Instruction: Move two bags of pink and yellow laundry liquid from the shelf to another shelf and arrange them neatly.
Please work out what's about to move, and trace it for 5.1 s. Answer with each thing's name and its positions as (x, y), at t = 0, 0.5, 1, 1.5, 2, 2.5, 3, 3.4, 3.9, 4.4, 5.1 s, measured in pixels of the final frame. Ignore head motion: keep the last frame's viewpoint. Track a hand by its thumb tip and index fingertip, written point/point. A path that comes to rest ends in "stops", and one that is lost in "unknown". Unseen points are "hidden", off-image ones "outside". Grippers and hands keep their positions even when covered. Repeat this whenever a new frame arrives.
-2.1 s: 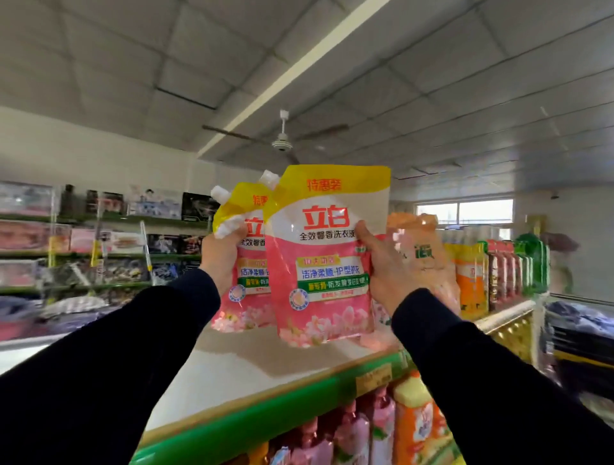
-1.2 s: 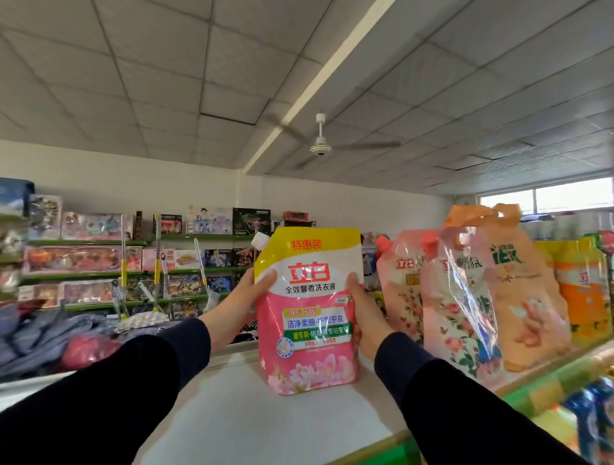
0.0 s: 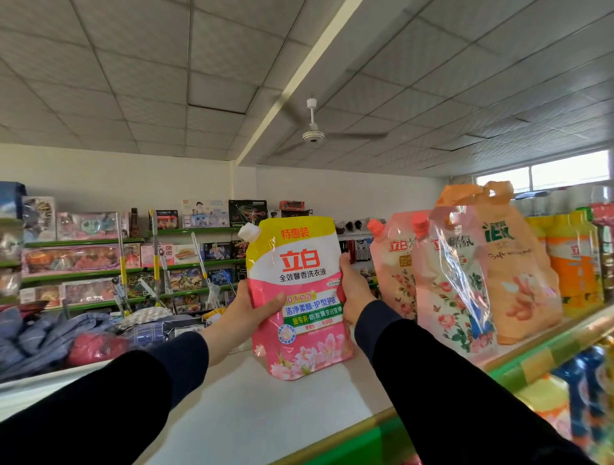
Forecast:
pink and yellow laundry liquid pouch: (300, 297) (301, 307) (302, 295) (303, 295) (301, 296) (300, 305) (295, 311) (277, 310) hidden hidden hidden
left hand: (285, 295)/(264, 281) (281, 288)/(257, 269) (265, 268)/(270, 263) (276, 280)/(272, 263) (263, 263)/(267, 264) (257, 278)/(257, 269) (270, 271)/(257, 247) (428, 316)/(414, 278) unknown
right hand: (340, 254)/(324, 272) (337, 252)/(321, 269) (338, 255)/(333, 258) (342, 252)/(336, 256) (340, 255)/(337, 257) (338, 268)/(336, 266) (342, 276)/(352, 263) (501, 326)/(497, 293) unknown

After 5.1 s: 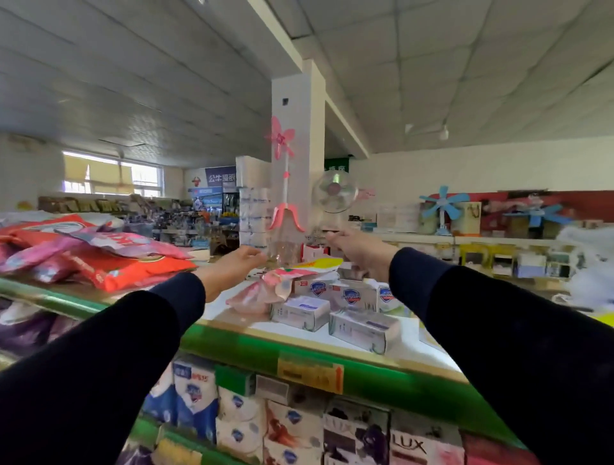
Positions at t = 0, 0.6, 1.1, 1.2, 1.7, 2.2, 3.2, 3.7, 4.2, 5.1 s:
pink and yellow laundry liquid pouch: (276, 286) (280, 287) (272, 252) (273, 251) (309, 235) (413, 238) (469, 267) (452, 269) (448, 272) (298, 262)
pink and yellow laundry liquid pouch: (605, 352) (605, 352) (605, 352) (605, 352) (605, 352) (605, 352) (612, 352) (606, 328) outside (522, 221)
left hand: (268, 253)/(263, 253) (284, 253)/(286, 265) (258, 217)/(271, 224) (256, 216)/(270, 222) (296, 192)/(302, 191) (392, 180)/(382, 177) (444, 202)/(432, 200) (433, 206)/(400, 201) (426, 204)/(403, 194) (268, 186)/(259, 195)
right hand: (330, 233)/(331, 239) (323, 259)/(323, 253) (298, 198)/(297, 176) (307, 196)/(306, 173) (462, 205)/(450, 194) outside outside (595, 272)/(591, 271) outside (505, 180)/(483, 194)

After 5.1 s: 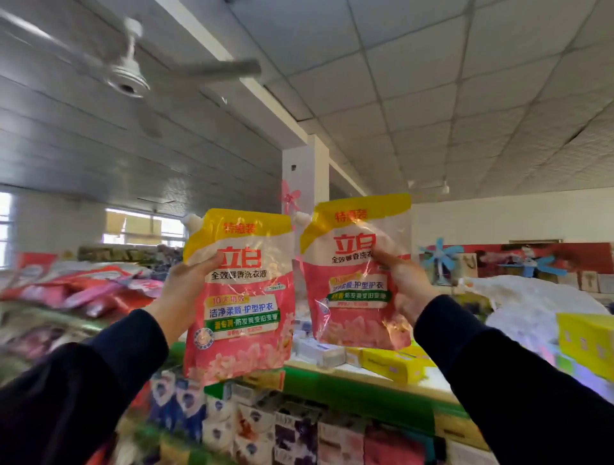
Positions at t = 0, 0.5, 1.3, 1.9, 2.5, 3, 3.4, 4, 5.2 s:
pink and yellow laundry liquid pouch: (240, 295) outside hidden hidden hidden hidden hidden hidden hidden
pink and yellow laundry liquid pouch: (357, 273) outside hidden hidden hidden hidden hidden hidden hidden
left hand: (225, 255)/(224, 258) outside unknown
right hand: (367, 249)/(364, 256) outside unknown

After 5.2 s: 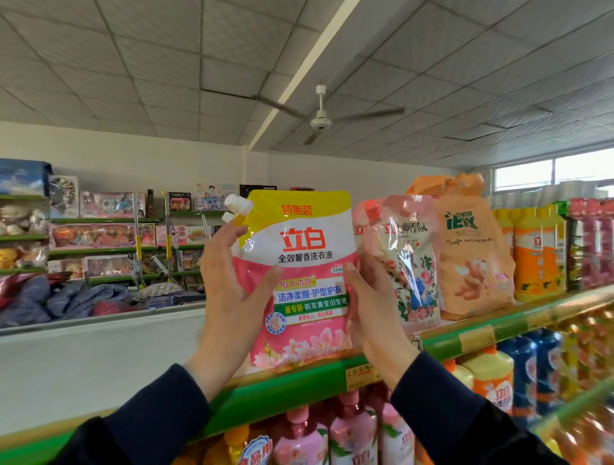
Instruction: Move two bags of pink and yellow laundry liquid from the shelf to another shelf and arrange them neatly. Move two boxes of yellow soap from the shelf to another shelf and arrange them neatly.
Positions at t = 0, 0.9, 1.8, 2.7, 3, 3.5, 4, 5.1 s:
pink and yellow laundry liquid pouch: (297, 278) (334, 270) stops

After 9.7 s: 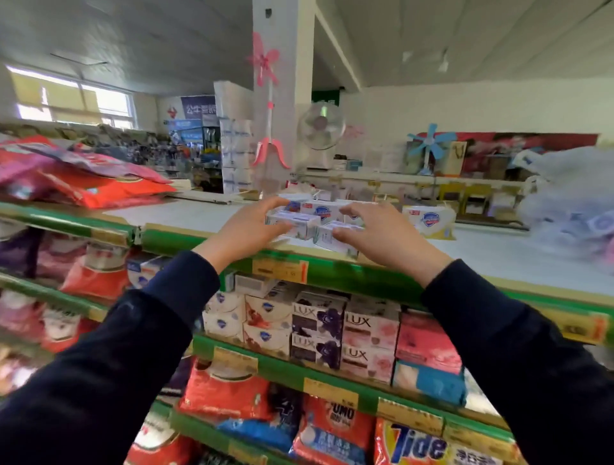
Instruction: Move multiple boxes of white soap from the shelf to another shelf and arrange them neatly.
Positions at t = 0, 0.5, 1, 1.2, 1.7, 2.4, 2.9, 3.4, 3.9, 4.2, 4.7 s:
white Safeguard soap box: (293, 224) (291, 227) (276, 221) (275, 220) (236, 194) hidden hidden hidden hidden hidden hidden
white Safeguard soap box: (338, 239) (342, 234) (341, 233) (338, 232) (312, 203) outside hidden hidden hidden hidden hidden
left hand: (294, 223)/(290, 199) (290, 227)/(295, 216) (273, 195)/(278, 204) (273, 221)/(274, 209) (227, 199)/(226, 186) unknown
right hand: (331, 228)/(338, 208) (319, 219)/(327, 228) (334, 193)/(340, 213) (329, 225)/(339, 213) (318, 207)/(316, 188) outside unknown

